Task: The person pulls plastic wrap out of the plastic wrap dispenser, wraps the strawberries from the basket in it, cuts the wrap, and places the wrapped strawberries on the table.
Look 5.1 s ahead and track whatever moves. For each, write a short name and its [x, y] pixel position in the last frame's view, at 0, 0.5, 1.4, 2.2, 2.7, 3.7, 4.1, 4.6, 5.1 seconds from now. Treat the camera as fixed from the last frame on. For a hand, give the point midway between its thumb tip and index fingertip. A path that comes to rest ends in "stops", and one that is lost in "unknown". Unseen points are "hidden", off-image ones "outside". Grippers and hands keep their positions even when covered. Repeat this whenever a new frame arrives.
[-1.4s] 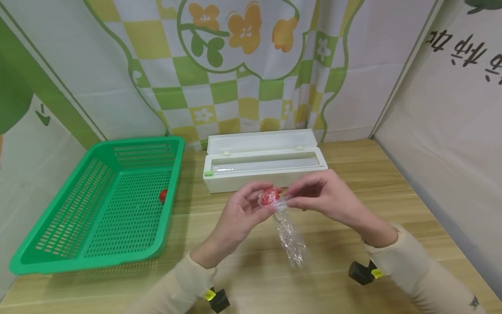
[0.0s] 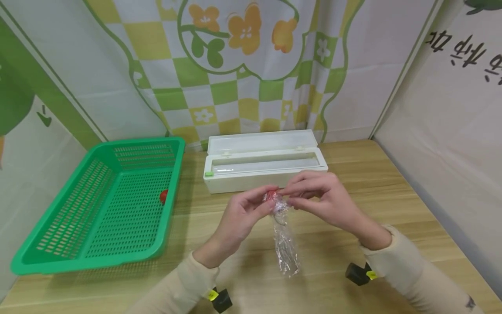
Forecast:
strawberry in clear plastic wrap: [272, 199] [272, 199] [273, 204] [274, 209] [273, 210] [272, 210] [273, 210] [273, 209] [269, 205]
left hand: [270, 194] [269, 194] [270, 198] [269, 197] [270, 198] [264, 200] [263, 206] [263, 204] [260, 199]
right hand: [278, 199] [274, 203] [275, 206] [272, 212] [274, 210] [274, 210] [276, 209] [276, 207] [279, 202]

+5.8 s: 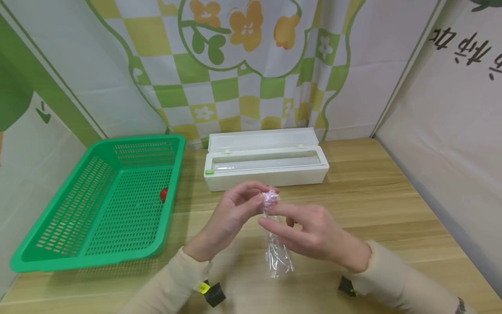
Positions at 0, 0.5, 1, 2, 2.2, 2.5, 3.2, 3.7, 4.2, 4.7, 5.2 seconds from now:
strawberry in clear plastic wrap: [271, 201] [267, 204] [272, 211] [264, 206] [262, 204] [264, 204] [267, 203] [278, 205] [275, 204] stops
left hand: [261, 194] [258, 198] [264, 206] [269, 205] [267, 203] [268, 202] [268, 202] [272, 201] [275, 203] [273, 198] [271, 200]
right hand: [261, 225] [269, 215] [275, 204] [268, 206] [268, 206] [270, 203] [278, 203] stops

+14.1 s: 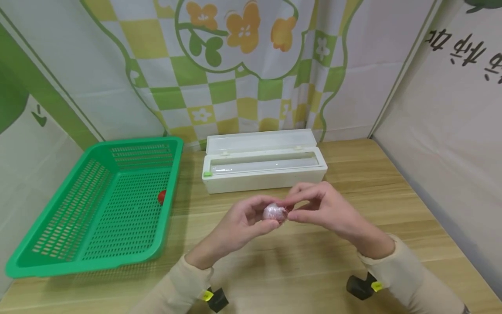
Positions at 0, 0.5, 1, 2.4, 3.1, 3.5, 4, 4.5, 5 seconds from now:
strawberry in clear plastic wrap: [275, 213] [274, 210] [277, 209] [283, 218] [303, 205] [329, 182] [358, 178] [359, 183] [360, 183]
left hand: [274, 212] [275, 209] [275, 208] [280, 219] [271, 200] [242, 184] [230, 183] stops
right hand: [276, 210] [277, 206] [279, 203] [286, 211] [298, 200] [323, 180] [347, 175] [349, 182] [349, 182]

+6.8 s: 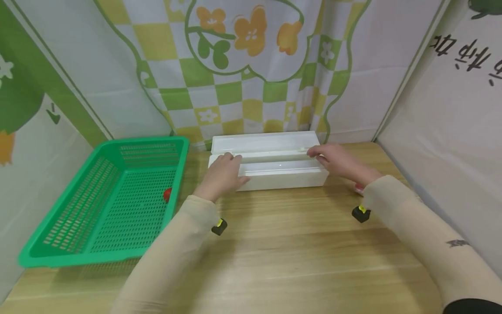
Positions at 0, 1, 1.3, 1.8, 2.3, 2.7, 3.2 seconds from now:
sheet of clear plastic wrap: [275, 165] [275, 165] [269, 162] [269, 160] [269, 158] [270, 154] [270, 144]
left hand: [238, 169] [233, 166] [226, 166] [224, 164] [222, 160] [224, 157] [223, 142]
right hand: [305, 156] [300, 159] [299, 161] [298, 159] [300, 155] [302, 147] [307, 140]

